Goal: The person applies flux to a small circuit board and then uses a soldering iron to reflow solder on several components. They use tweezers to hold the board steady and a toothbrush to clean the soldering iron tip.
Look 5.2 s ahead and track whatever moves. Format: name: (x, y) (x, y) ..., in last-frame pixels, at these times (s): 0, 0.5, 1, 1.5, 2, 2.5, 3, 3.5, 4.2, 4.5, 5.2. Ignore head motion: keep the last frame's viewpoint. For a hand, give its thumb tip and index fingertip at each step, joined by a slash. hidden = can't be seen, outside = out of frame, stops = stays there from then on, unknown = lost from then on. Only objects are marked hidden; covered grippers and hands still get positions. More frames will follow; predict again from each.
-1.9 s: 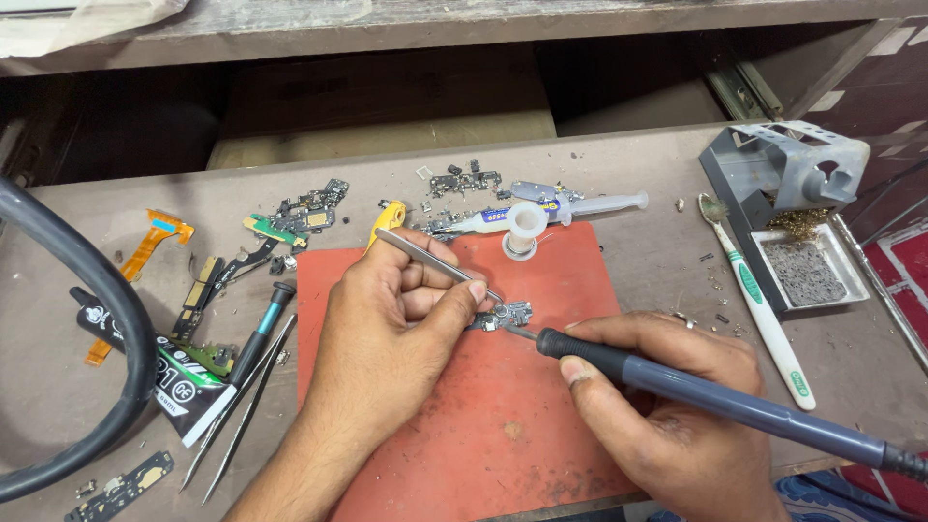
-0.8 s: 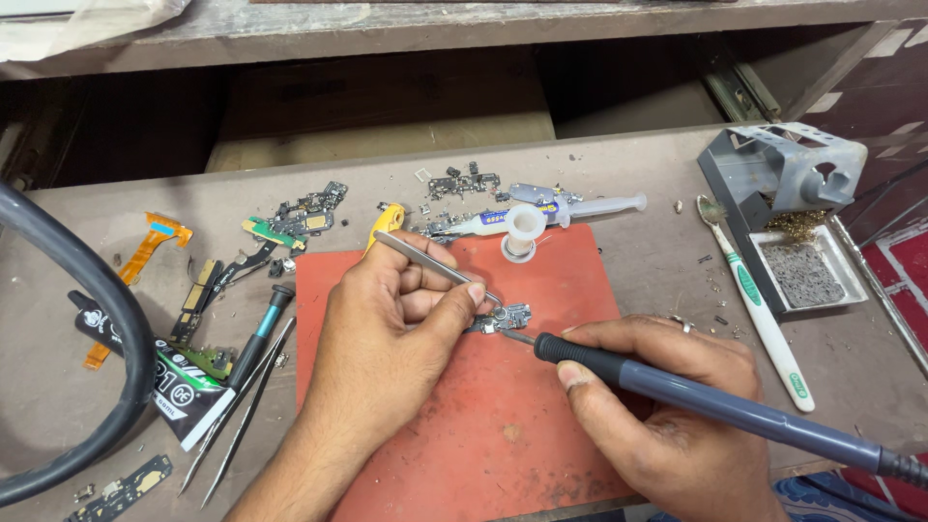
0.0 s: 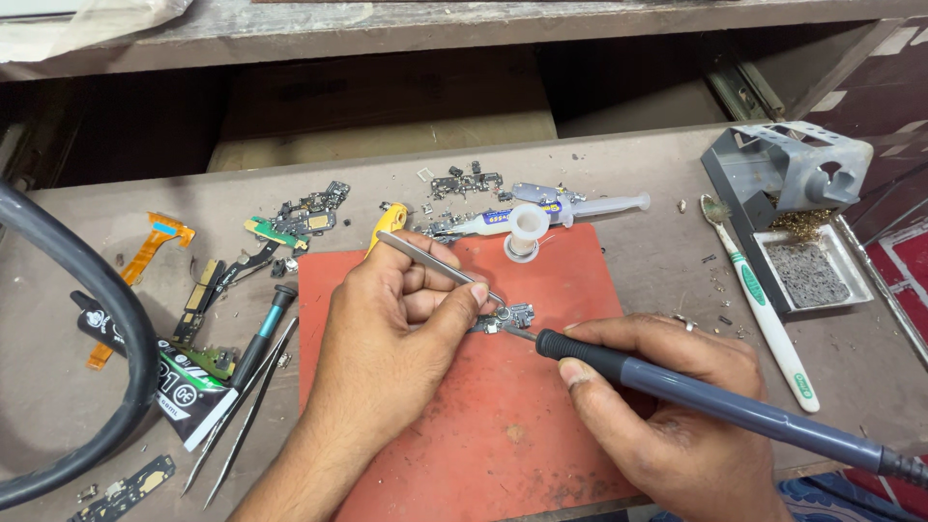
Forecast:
blue-gray soldering iron: (708, 397) (712, 396) (719, 397) (732, 398) (765, 377) (762, 374) (764, 373) (769, 372) (733, 420) (704, 428) (699, 426)
silver metal tweezers: (438, 265) (436, 264) (415, 256) (397, 267) (458, 270) (477, 281) (488, 302) (505, 274) (454, 331) stops
small dark circuit board with gold pad: (494, 319) (494, 319) (494, 319) (486, 319) (506, 320) (526, 315) (530, 309) (524, 309) (515, 309) stops
left hand: (474, 288)/(456, 276) (471, 289)/(456, 274) (452, 281)/(437, 264) (430, 295)/(404, 269) (488, 301)/(474, 282) (505, 309)/(499, 298) (514, 314)/(497, 307) (523, 281)/(501, 274) (483, 335)/(476, 319) stops
right hand: (577, 370)/(580, 338) (576, 368)/(576, 333) (582, 364)/(581, 334) (598, 363)/(591, 342) (646, 326)/(640, 305) (640, 331)/(632, 312) (643, 331)/(634, 312) (646, 331)/(638, 309) (600, 368)/(605, 349) (585, 374)/(594, 353) (583, 371)/(600, 357)

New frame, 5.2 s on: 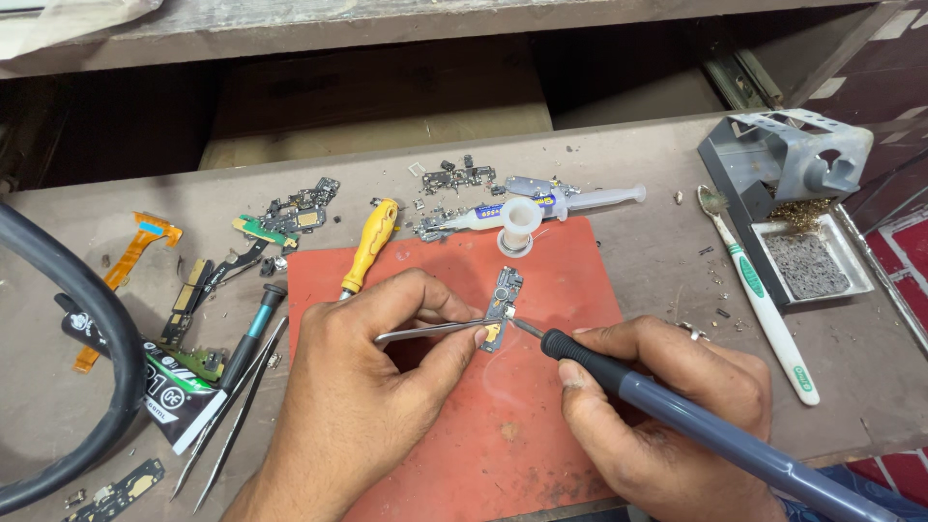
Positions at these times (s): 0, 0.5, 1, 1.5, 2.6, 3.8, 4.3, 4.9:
blue-gray soldering iron: (692, 423) (690, 425) (686, 424) (659, 438) stops

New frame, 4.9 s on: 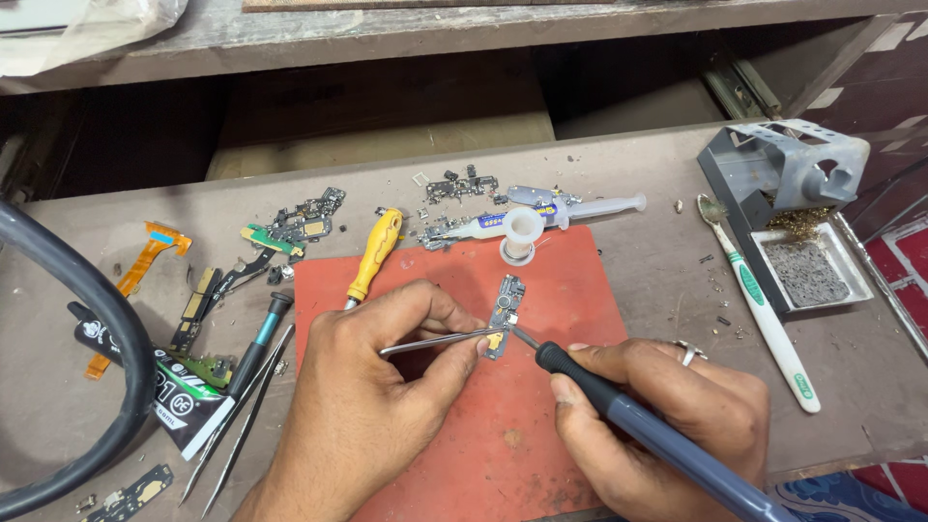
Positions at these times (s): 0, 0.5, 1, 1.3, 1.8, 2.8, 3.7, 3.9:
blue-gray soldering iron: (658, 441) (657, 438) (662, 441) (660, 440) (656, 439) (664, 442) (713, 418) (713, 419)
silver metal tweezers: (441, 341) (441, 341) (440, 341) (440, 342) (438, 342) (442, 343) (444, 371) (443, 376)
left hand: (465, 347)/(462, 339) (467, 345)/(464, 337) (469, 346)/(465, 337) (465, 349)/(462, 336) (467, 347)/(464, 338) (465, 347)/(462, 342) (479, 362)/(459, 352) (482, 368)/(458, 358)
right hand: (563, 384)/(583, 357) (562, 386)/(580, 359) (568, 384)/(585, 361) (568, 384)/(586, 361) (565, 384)/(583, 357) (568, 384)/(585, 361) (591, 362)/(596, 353) (589, 364)/(597, 354)

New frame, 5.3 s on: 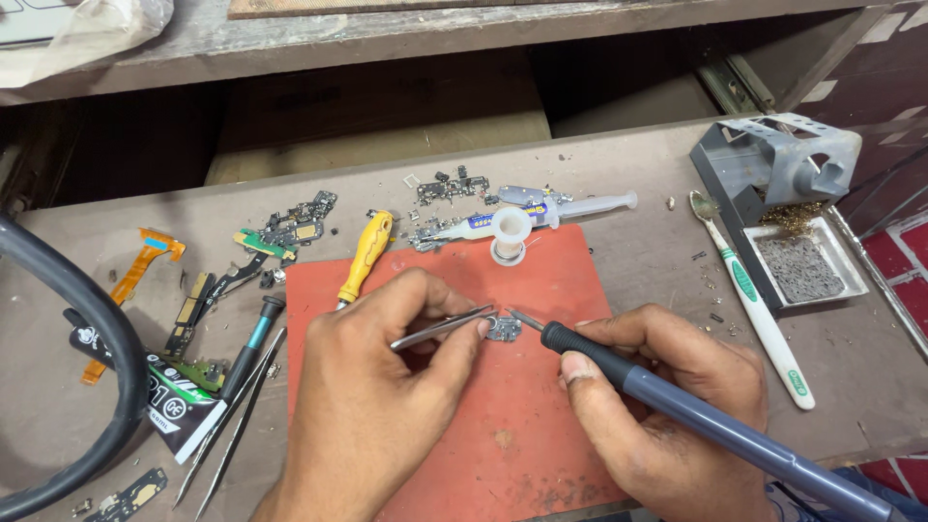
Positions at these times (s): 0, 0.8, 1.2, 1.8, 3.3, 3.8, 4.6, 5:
blue-gray soldering iron: (696, 415) (667, 408) (697, 404) (681, 290) (615, 204) stops
silver metal tweezers: (442, 328) (402, 361) (402, 372) (412, 384) stops
left hand: (473, 321)/(460, 317) (435, 359)/(424, 349) (435, 366)/(426, 354) (434, 377)/(424, 371) stops
right hand: (577, 361)/(581, 344) (572, 358)/(574, 313) (579, 353)/(577, 312) (552, 322)/(556, 287) (504, 281)/(508, 270) (502, 281)/(505, 271) (503, 280)/(504, 271) (505, 277)/(513, 281)

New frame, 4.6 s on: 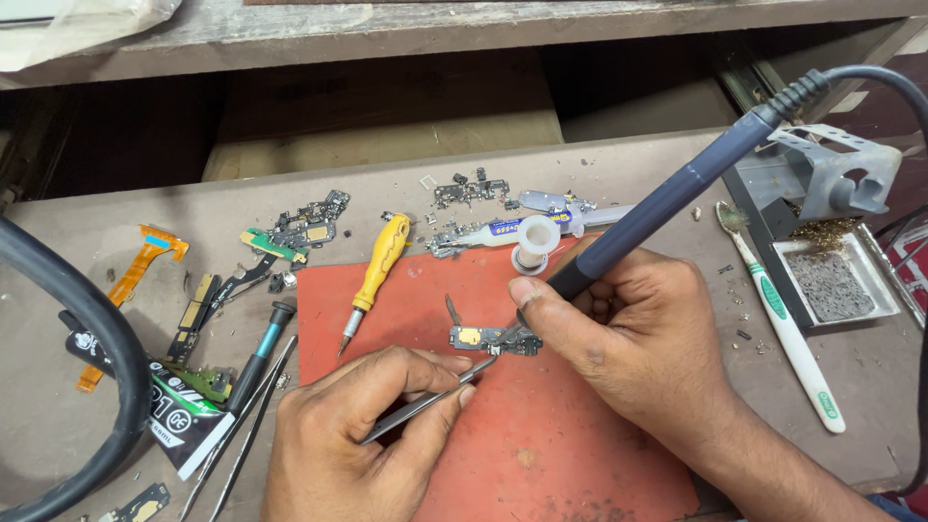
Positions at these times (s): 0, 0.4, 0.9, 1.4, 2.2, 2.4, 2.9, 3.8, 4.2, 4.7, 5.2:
blue-gray soldering iron: (650, 215) (653, 213) (651, 215) (654, 212) (655, 210) (650, 213) (651, 210) (830, 226) (807, 253) (795, 244) (791, 242)
silver metal tweezers: (428, 399) (428, 399) (429, 400) (427, 399) (426, 400) (427, 400) (427, 399) (430, 392) (435, 382) (447, 357) (471, 299)
left hand: (455, 395)/(449, 389) (455, 397)/(449, 387) (455, 398)/(446, 389) (455, 397)/(446, 387) (455, 398)/(446, 389) (455, 400)/(446, 387) (453, 397)/(447, 388) (458, 389)/(446, 383) (464, 378)/(455, 362) (478, 352)/(464, 338) (499, 298)/(488, 289)
right hand: (530, 292)/(530, 281) (533, 289)/(540, 292) (532, 291)/(536, 288) (533, 288)/(537, 286) (532, 286)/(540, 293) (533, 290)/(538, 292) (534, 282)/(538, 288) (694, 226)/(687, 220) (689, 248)/(672, 240) (676, 233)/(661, 243) (671, 233)/(656, 247)

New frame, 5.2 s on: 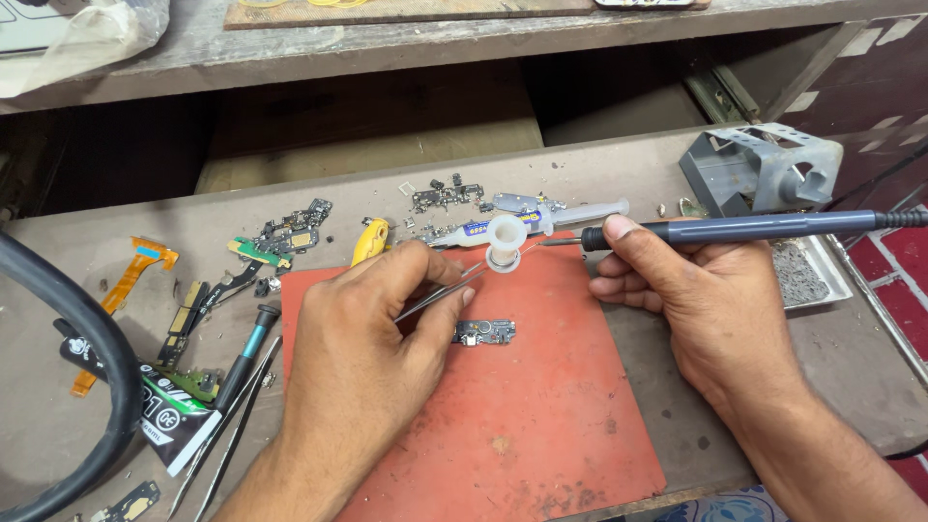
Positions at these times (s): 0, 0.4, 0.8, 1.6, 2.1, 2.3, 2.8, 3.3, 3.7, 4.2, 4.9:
blue-gray soldering iron: (728, 231) (726, 229) (726, 231) (722, 345) (677, 382) (668, 399) stops
silver metal tweezers: (435, 294) (434, 296) (432, 299) (383, 366) stops
left hand: (461, 293)/(451, 285) (456, 294)/(446, 290) (455, 295)/(442, 291) (418, 354)/(409, 346) (418, 364)/(412, 362) stops
right hand: (622, 228)/(611, 242) (620, 230)/(612, 245) (620, 231)/(613, 247) (597, 338)/(584, 305) (555, 379)/(558, 354) (550, 386)/(541, 367) (551, 385)/(544, 361) stops

